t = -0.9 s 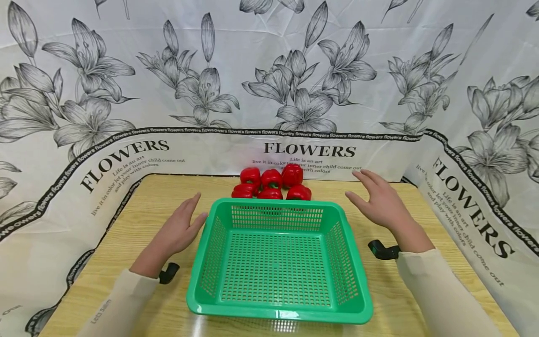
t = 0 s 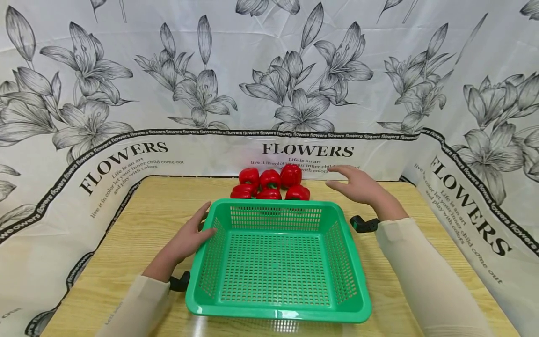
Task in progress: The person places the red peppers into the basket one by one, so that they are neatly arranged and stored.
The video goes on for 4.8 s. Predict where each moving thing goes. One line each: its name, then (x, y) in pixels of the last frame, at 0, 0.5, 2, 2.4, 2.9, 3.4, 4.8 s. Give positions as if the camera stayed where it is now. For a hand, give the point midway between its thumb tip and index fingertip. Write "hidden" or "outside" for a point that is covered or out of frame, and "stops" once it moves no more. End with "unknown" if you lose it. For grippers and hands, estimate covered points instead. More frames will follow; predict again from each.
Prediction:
red bell pepper: (297, 195) (297, 195) (297, 195) (296, 192) (300, 189) (301, 177) (304, 200)
right hand: (334, 175) (327, 175) (301, 187) (299, 193) (302, 188) (305, 173) (307, 197)

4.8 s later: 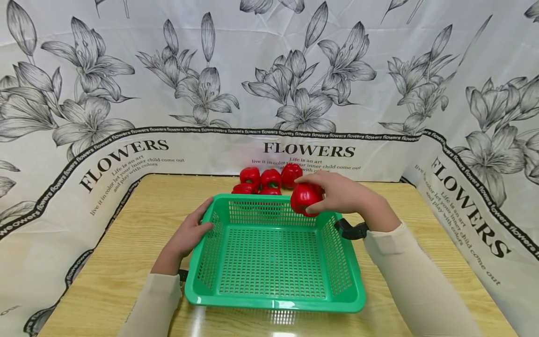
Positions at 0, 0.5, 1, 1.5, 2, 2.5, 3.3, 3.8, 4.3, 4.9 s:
red bell pepper: (307, 199) (308, 223) (309, 249) (311, 267) stops
right hand: (309, 197) (310, 222) (311, 249) (312, 267) (313, 264) (309, 251) (292, 218) (287, 187) (282, 182) (279, 186)

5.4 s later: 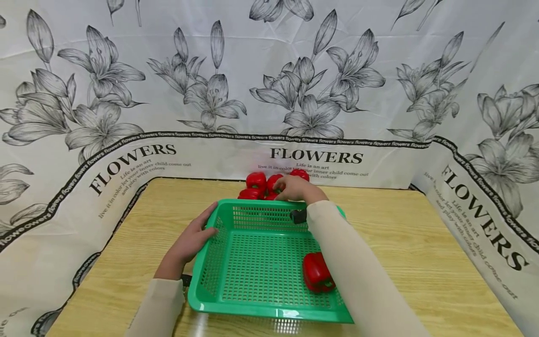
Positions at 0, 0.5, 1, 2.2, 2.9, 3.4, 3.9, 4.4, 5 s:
red bell pepper: (275, 198) (275, 198) (274, 197) (288, 186) (293, 181) (288, 188) (284, 206) (281, 236) (278, 269)
right hand: (282, 194) (278, 197) (280, 201) (292, 182) (295, 180) (291, 189) (288, 206) (286, 237) (284, 271)

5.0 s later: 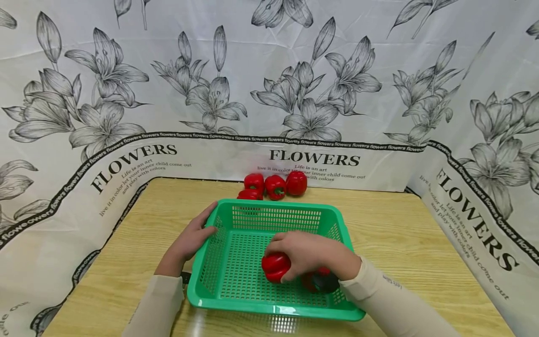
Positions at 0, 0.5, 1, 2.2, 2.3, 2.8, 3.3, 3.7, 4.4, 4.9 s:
red bell pepper: (276, 267) (281, 280) (283, 284) (275, 283) stops
right hand: (282, 269) (286, 282) (286, 282) (272, 231) (271, 224) (267, 197) (262, 187) (261, 183) (257, 191) (254, 196)

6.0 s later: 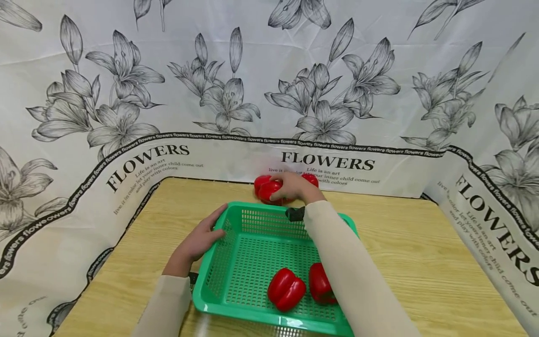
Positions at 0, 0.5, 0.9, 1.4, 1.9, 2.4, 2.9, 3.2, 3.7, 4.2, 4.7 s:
red bell pepper: (272, 191) (278, 186) (277, 187) (272, 202) (266, 220) (260, 245) (257, 264) (254, 274) (252, 285) (251, 286) (248, 280)
right hand: (278, 189) (283, 183) (282, 186) (279, 200) (274, 219) (268, 245) (264, 264) (261, 275) (258, 284) (258, 285) (258, 279)

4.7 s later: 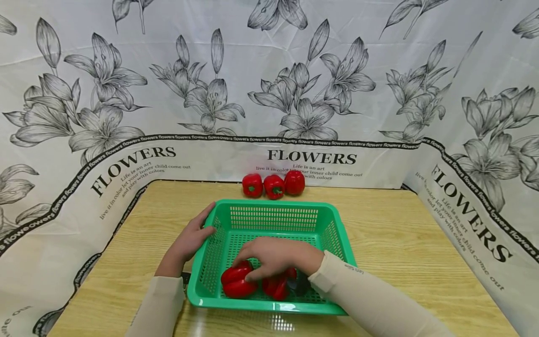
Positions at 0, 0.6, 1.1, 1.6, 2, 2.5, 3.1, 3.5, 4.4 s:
right hand: (248, 272) (251, 251) (261, 214) (272, 194) (278, 183) (290, 177) (298, 173) (297, 176) (298, 179)

